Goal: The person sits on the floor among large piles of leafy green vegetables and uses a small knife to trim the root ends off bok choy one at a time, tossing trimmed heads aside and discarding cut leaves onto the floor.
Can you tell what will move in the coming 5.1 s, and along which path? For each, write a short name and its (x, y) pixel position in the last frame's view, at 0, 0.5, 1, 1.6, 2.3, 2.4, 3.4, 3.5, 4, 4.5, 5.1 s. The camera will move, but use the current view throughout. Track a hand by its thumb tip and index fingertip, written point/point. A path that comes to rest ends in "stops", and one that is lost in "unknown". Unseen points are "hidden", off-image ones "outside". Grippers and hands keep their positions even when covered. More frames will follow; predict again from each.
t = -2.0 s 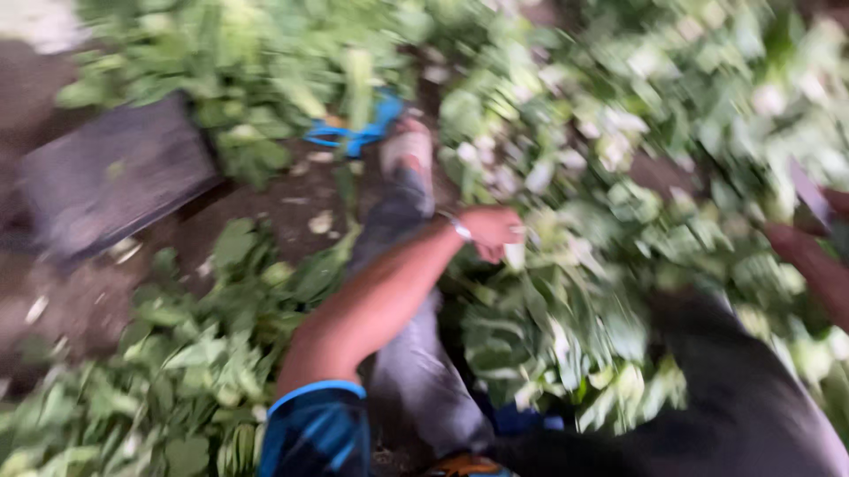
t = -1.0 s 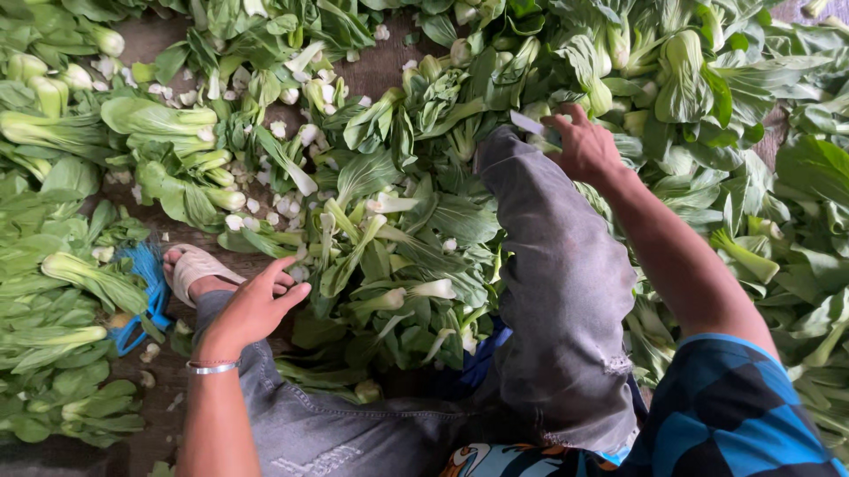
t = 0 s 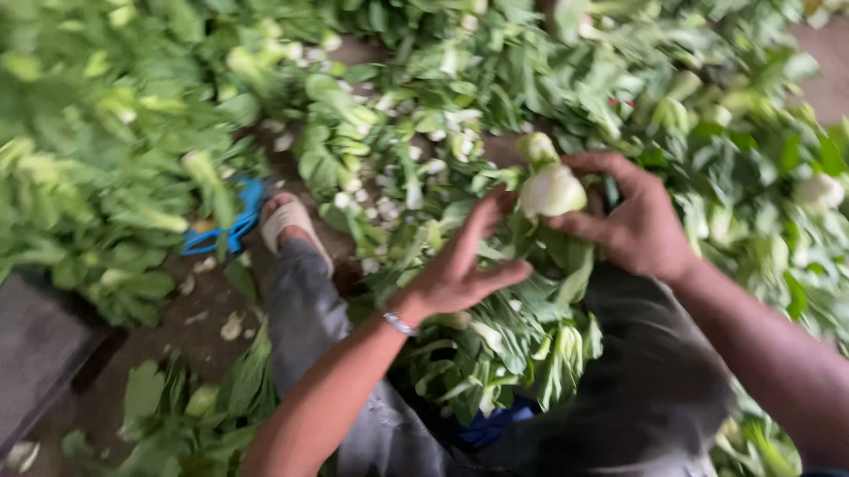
small knife with teal handle: (608, 188) (484, 167) (498, 195) (473, 232) (456, 255) (456, 256) (458, 254) (458, 255) (494, 239) (509, 229) (460, 232)
small bok choy head: (553, 201) (432, 237) (451, 251) (423, 232) (423, 233) (424, 233) (431, 241) (434, 243) (441, 260) (432, 257) (429, 251)
left hand: (523, 271)/(505, 187) (452, 258)/(428, 195) (463, 276)/(451, 197) (449, 251)/(406, 209) (428, 242)/(395, 222) (428, 243)/(395, 223) (440, 251)/(404, 240) (442, 250)/(409, 241) (433, 257)/(410, 248) (456, 286)/(432, 215) (381, 195)/(388, 202)
right hand: (556, 225)/(567, 164) (460, 213)/(444, 175) (478, 225)/(482, 204) (481, 248)/(473, 222) (465, 267)/(489, 239) (467, 271)/(492, 243) (473, 270)/(496, 246) (472, 273)/(495, 249) (484, 249)/(509, 231) (480, 250)/(471, 211) (431, 265)/(442, 235)

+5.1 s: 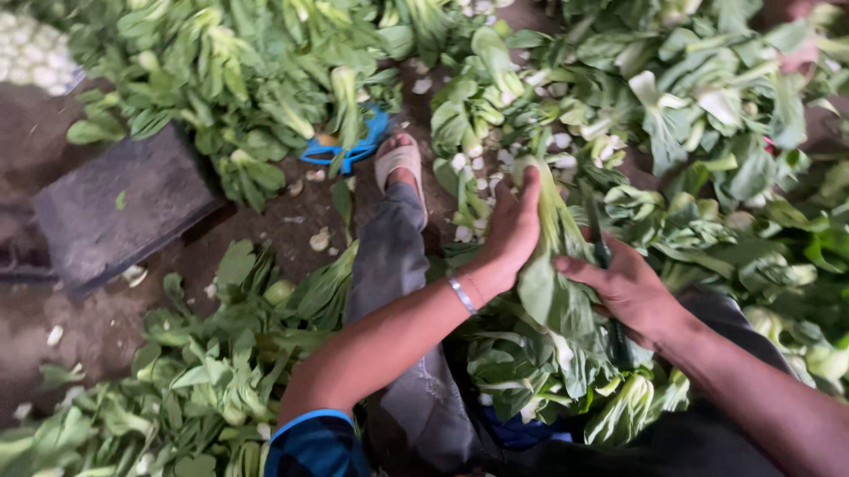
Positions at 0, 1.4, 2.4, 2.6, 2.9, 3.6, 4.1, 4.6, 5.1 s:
small knife with teal handle: (597, 238) outside (644, 295) (697, 257) (584, 244) (637, 222) (590, 269) (630, 268) hidden
medium bok choy head: hidden hidden (558, 224) (535, 179) (556, 204) (570, 252) (570, 246) (599, 275) hidden
left hand: (533, 172)/(526, 180) (518, 332)/(506, 261) (556, 169)/(582, 164) (570, 192)/(547, 147) (565, 229)/(557, 175) (568, 279)/(574, 221) (568, 275)/(572, 220) (600, 314)/(619, 253) (534, 396)/(545, 367)
right hand: (555, 260)/(570, 233) outside (630, 314)/(611, 267) (668, 280)/(680, 242) (600, 270)/(637, 240) (644, 252)/(673, 235) (614, 289)/(635, 268) (601, 303)/(621, 241) (611, 311)/(621, 283)

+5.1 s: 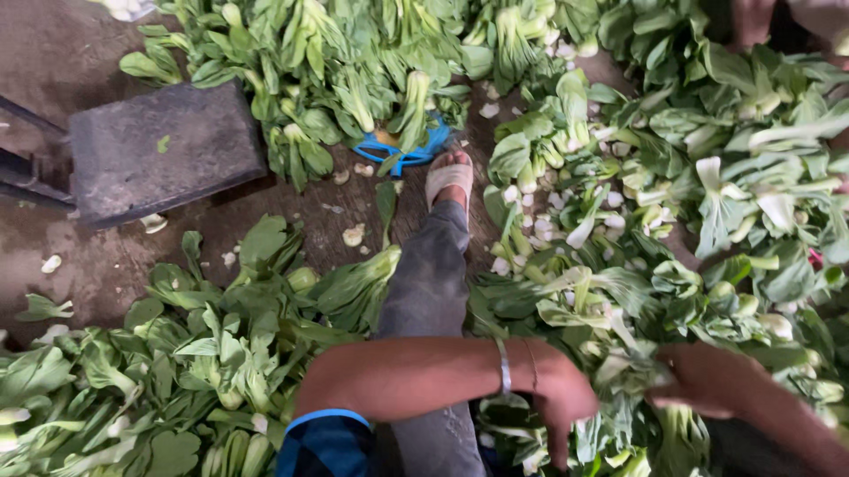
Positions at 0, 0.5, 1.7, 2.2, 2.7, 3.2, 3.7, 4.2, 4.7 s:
small knife with teal handle: hidden hidden (785, 398) (780, 393) outside (816, 424) outside (806, 351) (717, 312)
large bok choy head: hidden hidden hidden hidden hidden outside outside (736, 411) (660, 312)
left hand: (556, 464)/(565, 432) (561, 424)/(562, 387) (551, 377)/(553, 336) (556, 389)/(572, 348) (561, 393)/(586, 354) (560, 400)/(583, 359) (576, 405)/(607, 357) (687, 432)/(732, 332) (655, 358)/(667, 267)
right hand: (646, 392)/(658, 364) (698, 32)/outside (752, 406)/(797, 422) (734, 408)/(787, 415) (832, 439)/outside (777, 428)/(827, 449) outside (787, 391)/(810, 376) (662, 365)/(721, 308)

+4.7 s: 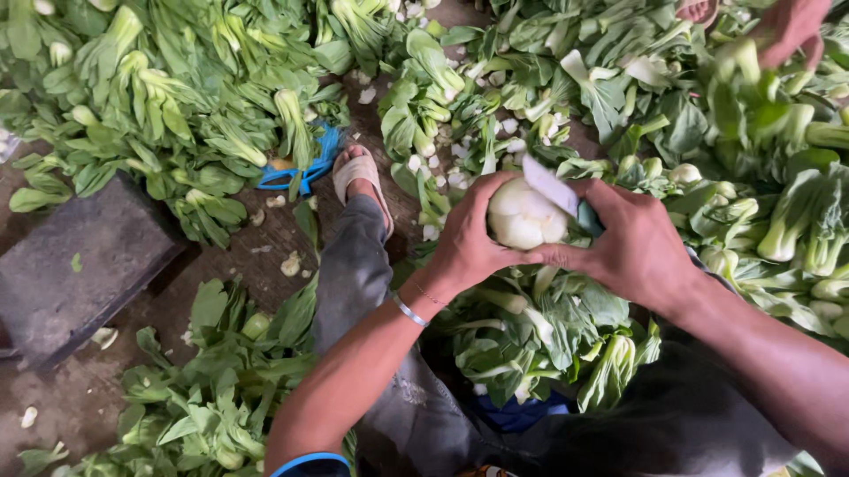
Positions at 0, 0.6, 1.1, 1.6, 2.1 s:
small knife with teal handle: (562, 195) (574, 186) (600, 177) (566, 203) (536, 234)
large bok choy head: (525, 216) (535, 213) (496, 236) (499, 226) (516, 226)
left hand: (543, 257)/(509, 174) (537, 261)/(534, 176) (465, 194)/(525, 187) (507, 215)/(520, 152) (527, 260)/(544, 215)
right hand: (537, 262)/(568, 189) (559, 256)/(582, 213) (592, 234)/(601, 192) (591, 219)/(616, 191) (560, 250)/(585, 226)

